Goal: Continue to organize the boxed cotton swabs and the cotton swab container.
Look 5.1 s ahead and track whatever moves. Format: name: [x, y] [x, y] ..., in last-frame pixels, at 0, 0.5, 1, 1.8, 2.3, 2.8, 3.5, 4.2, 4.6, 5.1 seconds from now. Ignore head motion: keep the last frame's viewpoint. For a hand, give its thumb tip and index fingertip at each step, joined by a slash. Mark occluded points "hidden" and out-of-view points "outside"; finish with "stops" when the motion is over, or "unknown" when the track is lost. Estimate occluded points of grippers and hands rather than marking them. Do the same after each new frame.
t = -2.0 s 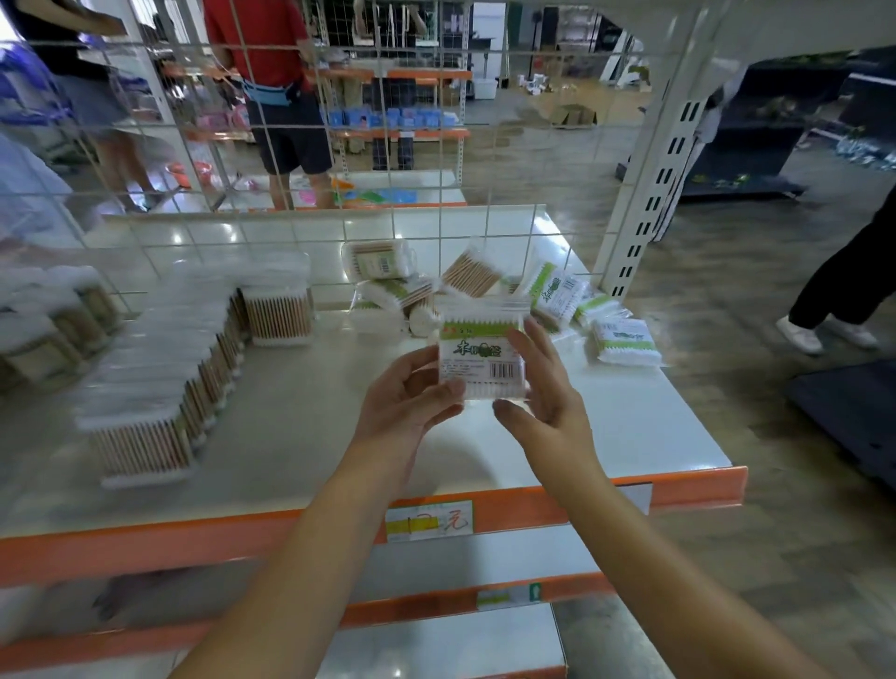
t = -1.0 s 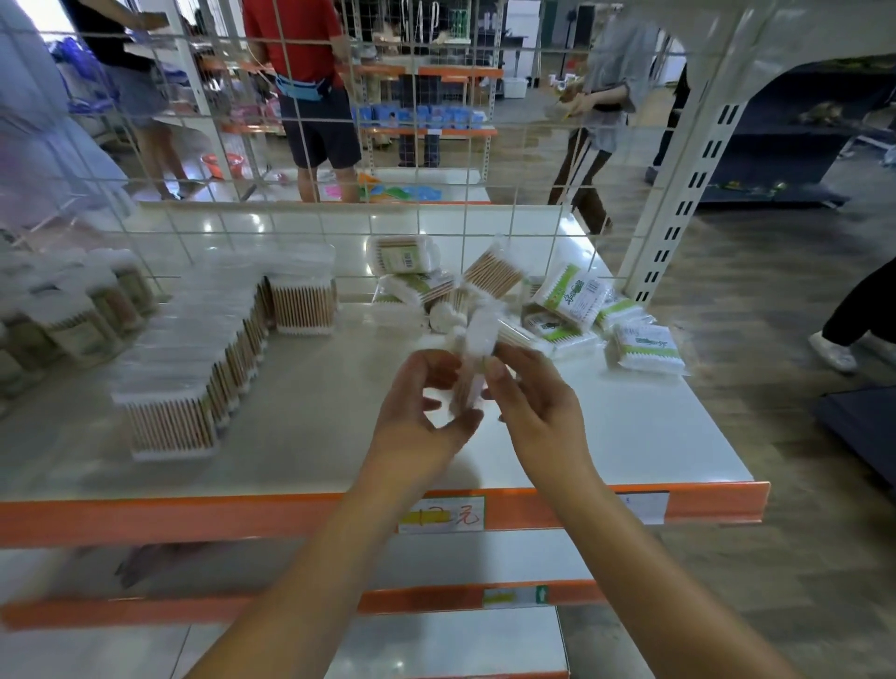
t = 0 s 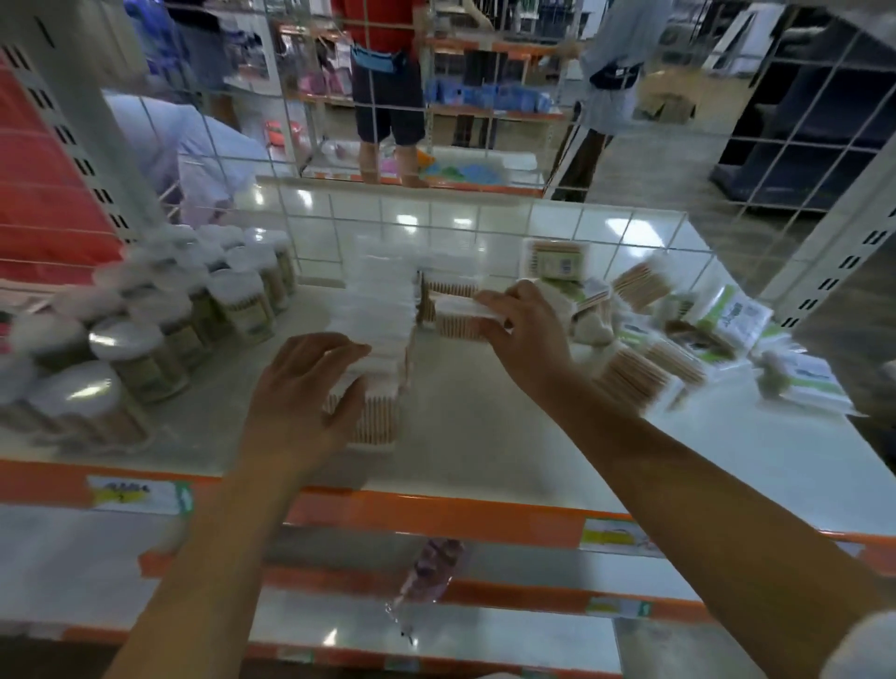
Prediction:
flat cotton swab pack with green label: [466, 316] [450, 309] [446, 309] [454, 310] stops
heart-shaped cotton swab container: [676, 361] [676, 361] [676, 361] [676, 361] [682, 353] [660, 350] [700, 355] [729, 351] [693, 352] [486, 324]
left hand: [360, 370]/[359, 351] [362, 395]/[371, 368] [365, 382]/[376, 357] [624, 443]/[621, 412] [664, 398]/[644, 387] [657, 391]/[645, 382] [675, 314]/[681, 341] [749, 409]/[706, 327] [677, 419]/[665, 331] [432, 361]/[394, 266]
right hand: [477, 316]/[478, 287] [470, 304]/[464, 274] [464, 299]/[463, 273] [644, 416]/[629, 406] [667, 358]/[679, 333] [654, 362]/[663, 345] [697, 387]/[703, 322] [725, 379]/[774, 301] [667, 390]/[726, 301] [468, 355]/[507, 265]

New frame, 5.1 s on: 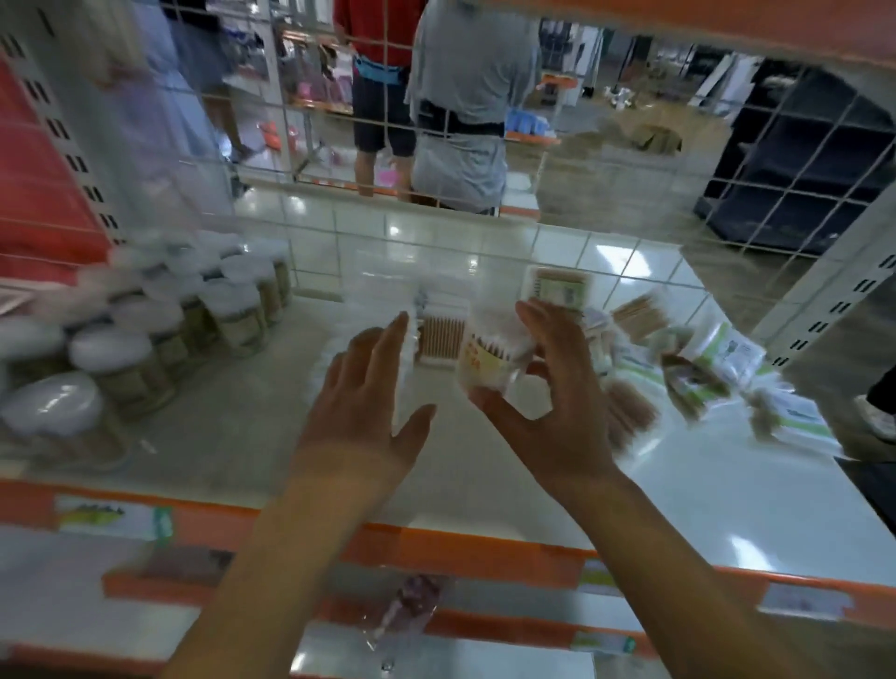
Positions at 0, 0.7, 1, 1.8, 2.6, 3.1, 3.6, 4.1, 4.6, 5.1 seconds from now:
heart-shaped cotton swab container: [493, 356] [205, 356] [221, 353] [227, 338] [221, 343] stops
heart-shaped cotton swab container: [630, 417] [630, 417] [630, 417] [630, 417] [630, 417] [630, 417] [630, 417] [612, 409] [673, 403] [746, 433]
left hand: [435, 391]/[402, 292] [90, 374]/[111, 323] [105, 376]/[137, 358] [118, 379]/[139, 366] [200, 375]/[211, 342] [396, 411]/[391, 372] [585, 474]/[561, 447] [620, 477]/[599, 450] [688, 435]/[647, 395] [751, 461]/[739, 418]
right hand: [473, 386]/[520, 299] [170, 390]/[216, 310] [193, 386]/[237, 313] [198, 371]/[252, 302] [207, 379]/[253, 306] [425, 400]/[453, 339] [656, 443]/[656, 399] [629, 402]/[640, 391] [673, 409]/[675, 382] [768, 444]/[744, 406]

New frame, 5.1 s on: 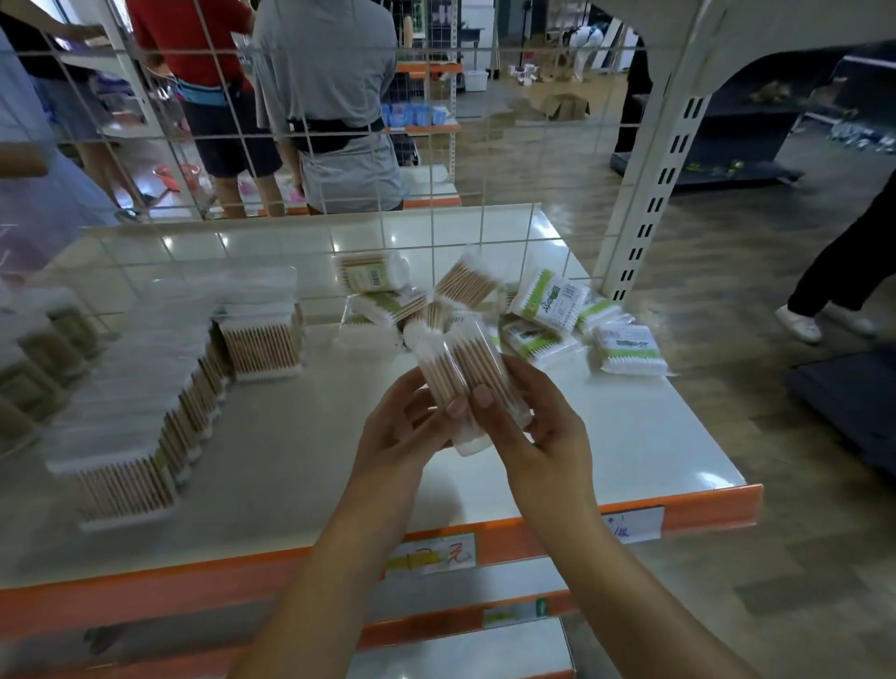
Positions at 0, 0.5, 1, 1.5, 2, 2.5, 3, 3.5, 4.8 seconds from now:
heart-shaped cotton swab container: [470, 381] [480, 376] [490, 388] [477, 401] [447, 446] [384, 400] [77, 410] outside outside
left hand: [466, 409]/[469, 367] [467, 418]/[457, 367] [482, 430]/[476, 365] [469, 440]/[443, 351] [481, 442]/[440, 330] [304, 410]/[308, 354] outside outside outside
right hand: [481, 387]/[481, 353] [519, 398]/[505, 367] [529, 418]/[489, 391] [530, 385]/[522, 349] [405, 504]/[458, 369] [341, 458]/[377, 343] outside/[12, 348] outside outside

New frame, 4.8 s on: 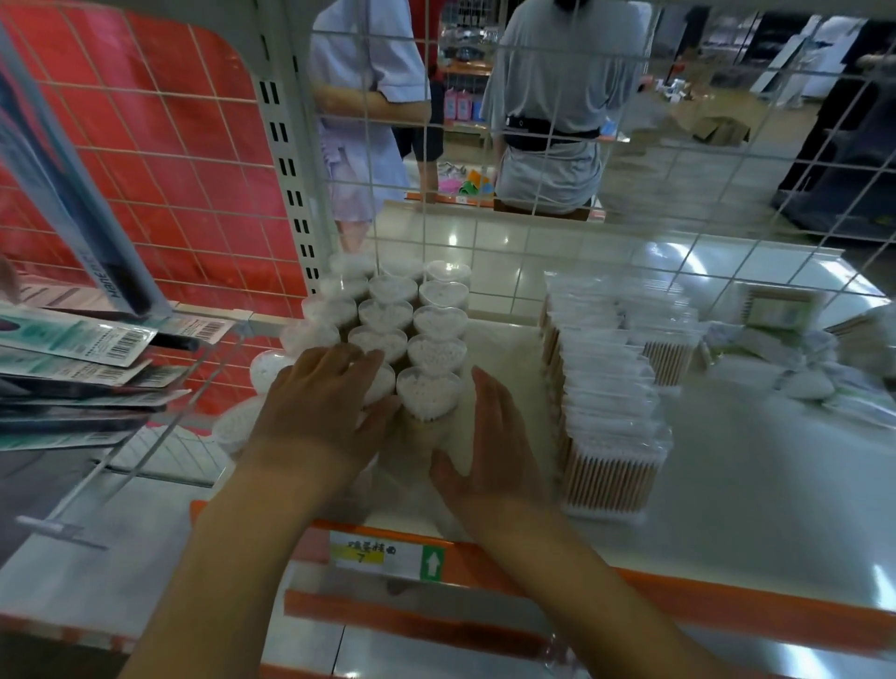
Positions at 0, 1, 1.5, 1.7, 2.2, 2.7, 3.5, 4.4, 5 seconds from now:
left hand: [391, 402]/[367, 376] [795, 471]/[729, 414] outside outside outside/[889, 479] outside/[889, 475] outside outside [829, 431]/[791, 426]
right hand: [425, 440]/[463, 351] [802, 471]/[776, 392] outside outside outside outside outside outside outside

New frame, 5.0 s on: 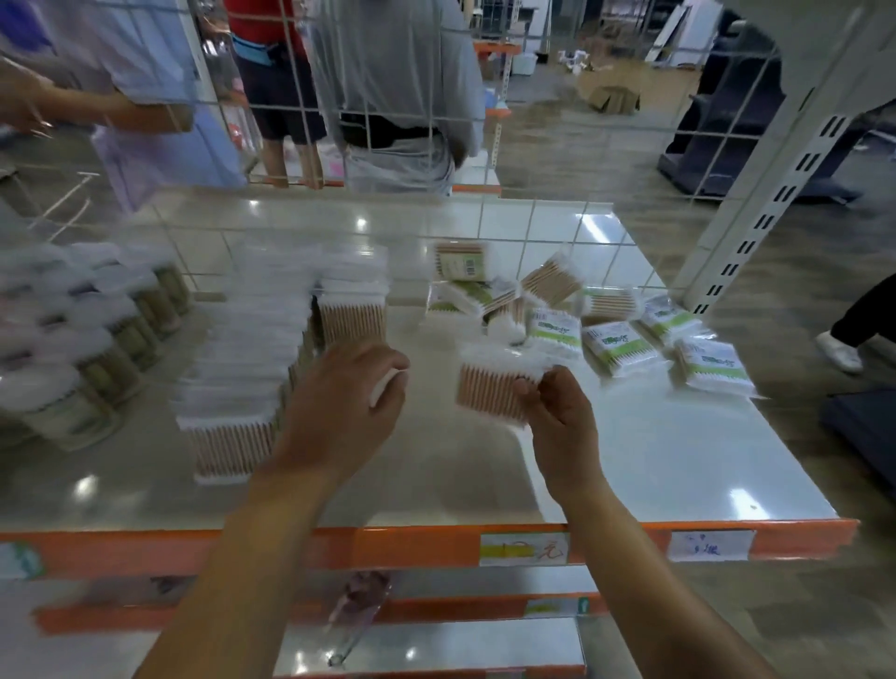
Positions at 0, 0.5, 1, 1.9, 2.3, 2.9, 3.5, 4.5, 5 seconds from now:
flat cotton swab pack with green label: [498, 384] [359, 334] [349, 332] stops
heart-shaped cotton swab container: [507, 322] [507, 322] [507, 322] [507, 322] [507, 322] [497, 320] [493, 314] [472, 368] [485, 376]
left hand: [401, 369]/[401, 369] [240, 413]/[243, 394] [250, 424]/[253, 398] [469, 436]/[457, 434] [508, 389]/[501, 382] [471, 388]/[467, 383] [448, 403]/[449, 389] [462, 397]/[459, 353] [450, 406]/[463, 370]
right hand: [518, 382]/[524, 393] [387, 326]/[385, 332] [371, 339]/[383, 340] [513, 381]/[508, 394] [531, 336]/[521, 344] [500, 301]/[508, 312] [463, 311]/[514, 298] [465, 385]/[500, 335] [499, 395]/[521, 351]

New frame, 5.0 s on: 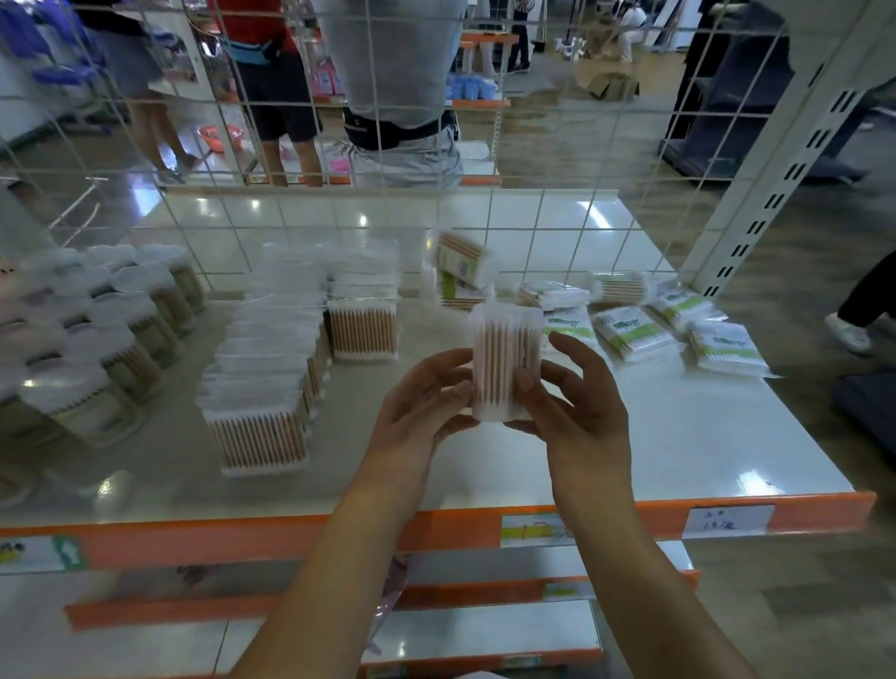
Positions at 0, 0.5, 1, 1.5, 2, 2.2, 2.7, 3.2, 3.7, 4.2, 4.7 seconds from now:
heart-shaped cotton swab container: [505, 361] [511, 364] [529, 361] [467, 359] [252, 340] [159, 351] [48, 432] [55, 458] [55, 448] [58, 449] hidden
left hand: [472, 391]/[483, 356] [517, 408]/[503, 348] [562, 418]/[518, 344] [487, 413]/[459, 328] [250, 410]/[224, 327] [135, 421]/[120, 342] outside outside outside outside [14, 447]/[45, 393]
right hand: [519, 379]/[540, 335] [544, 362]/[521, 339] [569, 346]/[538, 329] [450, 396]/[498, 289] [246, 373]/[279, 306] [176, 387]/[187, 299] [14, 471]/[48, 404] [22, 495]/[56, 467] [33, 486]/[41, 474] [35, 492]/[51, 452] [35, 487]/[64, 398]

